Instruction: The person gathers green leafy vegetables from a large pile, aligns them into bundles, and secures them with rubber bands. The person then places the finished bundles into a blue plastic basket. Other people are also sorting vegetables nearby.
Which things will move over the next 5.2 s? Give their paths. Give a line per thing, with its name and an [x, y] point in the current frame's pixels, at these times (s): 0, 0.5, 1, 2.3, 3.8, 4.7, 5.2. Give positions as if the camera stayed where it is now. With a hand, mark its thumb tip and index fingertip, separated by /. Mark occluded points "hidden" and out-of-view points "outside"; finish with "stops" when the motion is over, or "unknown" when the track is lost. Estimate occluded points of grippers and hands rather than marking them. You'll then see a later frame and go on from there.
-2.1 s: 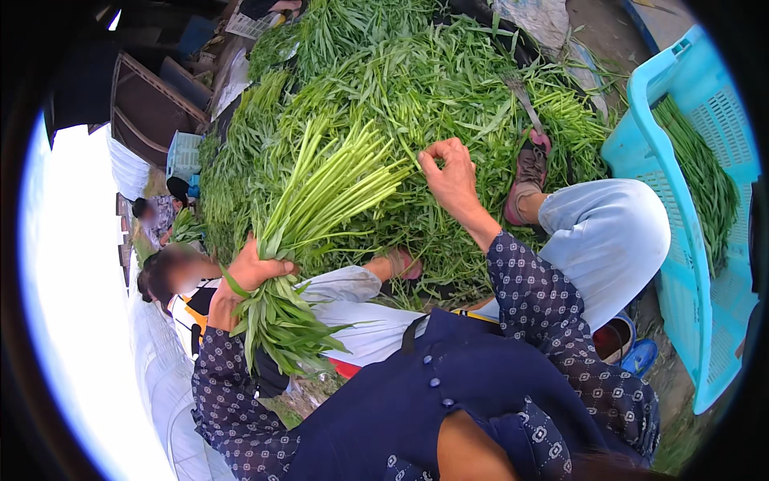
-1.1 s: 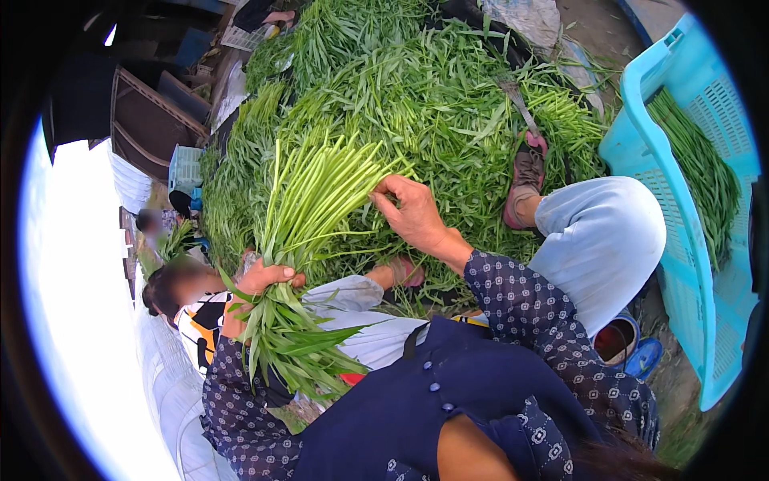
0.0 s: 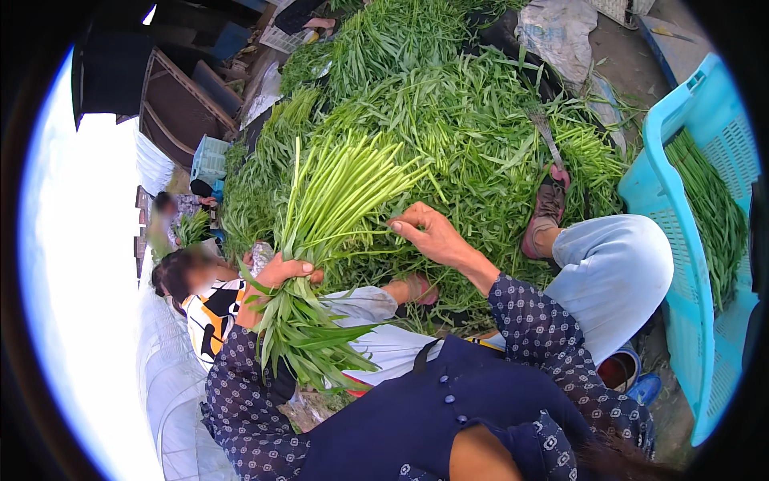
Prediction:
bunch of long-stemmed water spinach: [303, 247] [310, 242] [321, 253] [311, 241] [494, 131] [428, 182] [427, 186]
left hand: [310, 264]/[324, 243] [311, 268]/[326, 244] [313, 292]/[326, 264] [294, 223]/[303, 201] [335, 234]/[319, 210] [430, 208]/[442, 205] [436, 214]/[437, 207]
right hand: [399, 222]/[399, 222] [429, 201]/[429, 196] [457, 179]/[447, 181] [362, 288]/[363, 210] [542, 162]/[550, 160] [441, 202]/[458, 197] [432, 203]/[455, 202]

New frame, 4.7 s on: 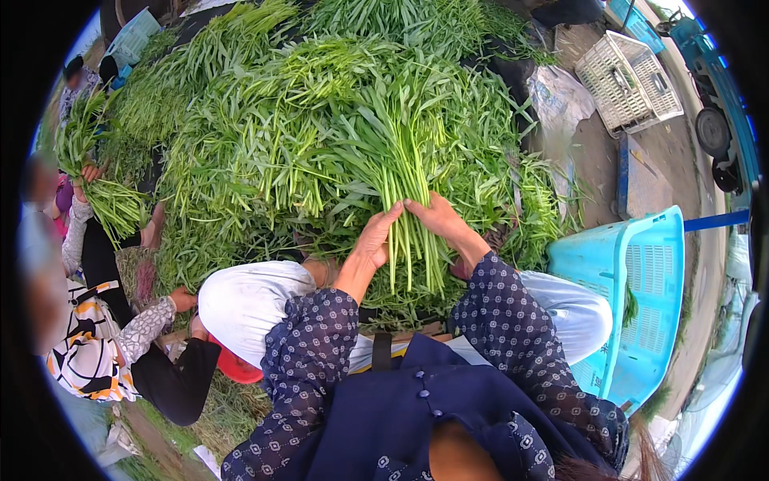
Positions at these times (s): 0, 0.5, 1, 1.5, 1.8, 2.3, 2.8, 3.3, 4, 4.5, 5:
bunch of long-stemmed water spinach: [402, 174] [404, 179] [423, 175] [499, 174] [538, 169] [580, 122] [419, 169] [413, 178] [404, 191] [410, 195] [418, 192]
left hand: [401, 204]/[408, 204] [406, 213]/[402, 204] [395, 205]/[398, 201] [327, 182]/[334, 192] [313, 174]/[319, 165] [274, 95]/[291, 96] [383, 190]/[390, 200] [402, 198]/[403, 199] [410, 219]/[414, 210] [419, 215]/[428, 209] [422, 213]/[440, 198]
right hand: [411, 201]/[421, 200] [410, 201]/[422, 206] [416, 192]/[416, 195] [492, 192]/[488, 188] [538, 199]/[534, 195] [570, 151]/[564, 152] [418, 198]/[410, 205] [414, 197]/[404, 208] [414, 226]/[407, 215] [416, 230]/[441, 198] [439, 281]/[441, 267]

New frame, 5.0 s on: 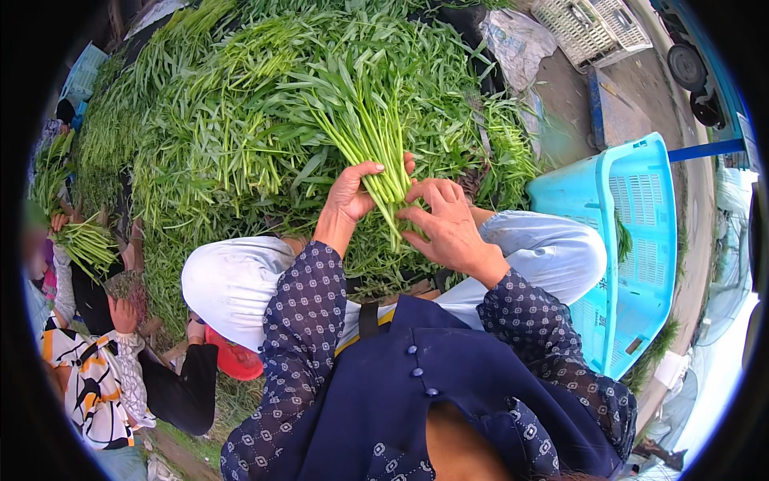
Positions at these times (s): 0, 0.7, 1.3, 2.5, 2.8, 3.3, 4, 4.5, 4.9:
bunch of long-stemmed water spinach: [375, 147] [361, 150] [366, 149] [366, 153] [366, 152] [368, 154] [306, 36] [345, 119] [357, 161]
left hand: [381, 167]/[400, 149] [379, 172]/[386, 166] [393, 182]/[392, 164] [393, 178]/[390, 168] [393, 179]/[390, 173] [389, 185]/[389, 176] [315, 100]/[306, 74] [329, 176]/[313, 140] [362, 184]/[348, 182]
right hand: [411, 234]/[409, 218] [392, 137]/[396, 133] [381, 165]/[387, 156] [391, 154]/[391, 142] [400, 127]/[404, 124] [445, 91]/[441, 94] [370, 130]/[354, 128] [337, 140]/[324, 139] [359, 164]/[342, 161]

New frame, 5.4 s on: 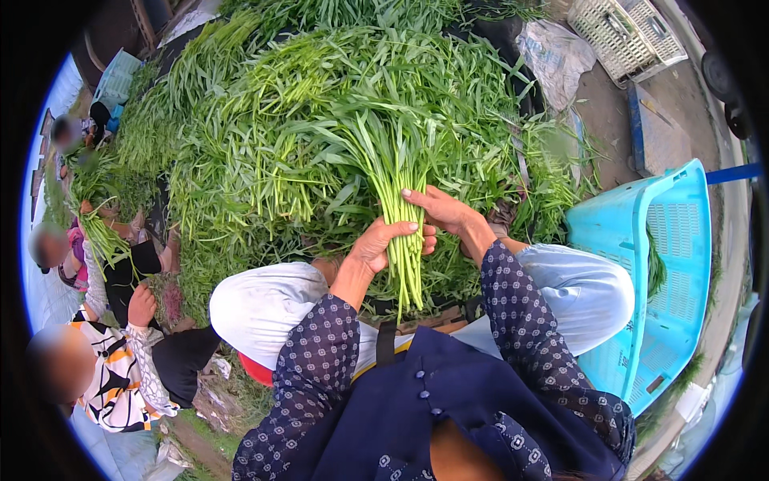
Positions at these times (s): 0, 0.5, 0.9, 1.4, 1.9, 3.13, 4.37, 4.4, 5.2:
bunch of long-stemmed water spinach: [396, 195] [393, 188] [391, 189] [396, 192] [386, 195] [401, 188] [353, 246] [350, 250] [406, 201]
left hand: [415, 225]/[424, 214] [425, 226]/[426, 211] [418, 227]/[420, 215] [417, 229]/[416, 221] [415, 233]/[414, 219] [409, 235]/[407, 223] [370, 280]/[374, 254] [370, 280]/[372, 257] [420, 230]/[415, 218]
right hand: [406, 189]/[395, 199] [405, 199]/[412, 197] [404, 195]/[412, 192] [466, 173]/[456, 171] [403, 189]/[401, 184] [401, 178]/[409, 179] [374, 207]/[361, 224] [372, 208]/[361, 224] [384, 227]/[391, 188]

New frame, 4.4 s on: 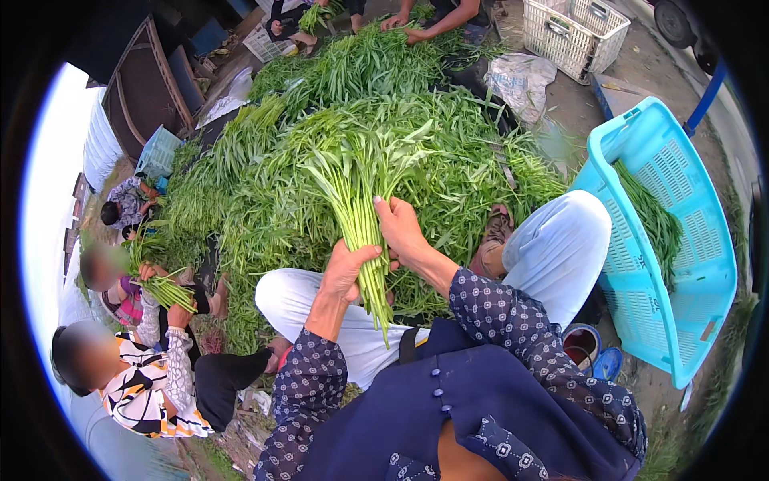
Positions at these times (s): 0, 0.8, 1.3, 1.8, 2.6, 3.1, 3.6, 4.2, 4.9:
bunch of long-stemmed water spinach: [358, 216] [388, 209] [531, 76] [543, 177] [547, 166] stops
bunch of leafy water spinach: hidden hidden hidden [407, 152] [407, 146] [415, 147] [427, 115] [412, 41] [391, 213]
left hand: [377, 246]/[380, 234] [419, 222]/[415, 215] [448, 190]/[423, 166] [385, 153]/[382, 157] [395, 171]/[392, 154] [409, 171]/[397, 159] [412, 157]/[408, 143] [416, 150]/[413, 132] [382, 235]/[388, 231]
right hand: [375, 198]/[370, 215] [384, 209]/[393, 195] [514, 81]/[528, 75] [532, 168]/[548, 168] [415, 146]/[426, 143] [405, 153]/[423, 144] [428, 114]/[435, 121] [436, 64]/[428, 66] [414, 213]/[415, 226]

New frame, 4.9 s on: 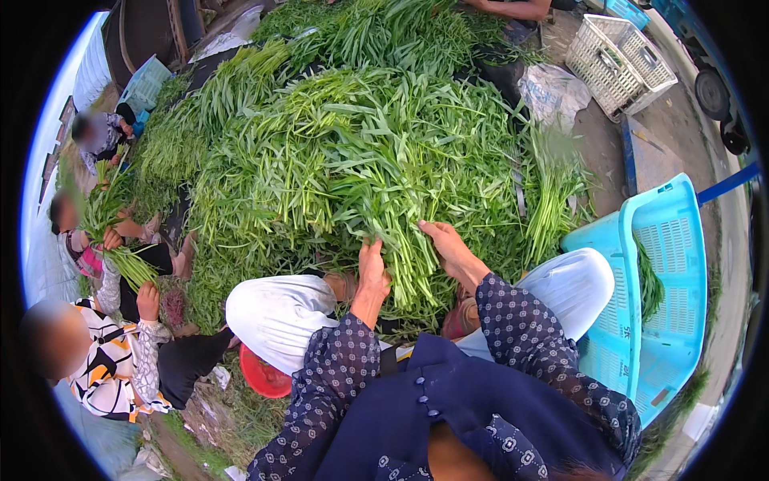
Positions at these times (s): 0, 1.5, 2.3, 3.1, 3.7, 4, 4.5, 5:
bunch of leafy water spinach: [394, 216] [395, 222] [396, 219] [390, 218] [403, 187] [388, 214] stops
left hand: [377, 235]/[382, 230] [385, 235]/[384, 239] [390, 231]/[388, 228] [378, 216]/[376, 208] [368, 207]/[376, 207] [370, 226]/[376, 231] [371, 220]/[358, 212] [374, 217]/[359, 214]
right hand: [419, 221]/[414, 232] [419, 233]/[414, 235] [407, 231]/[403, 218] [394, 242]/[396, 223] [407, 211]/[405, 200] [388, 241]/[387, 233] [391, 240]/[392, 227] [394, 250]/[391, 238]

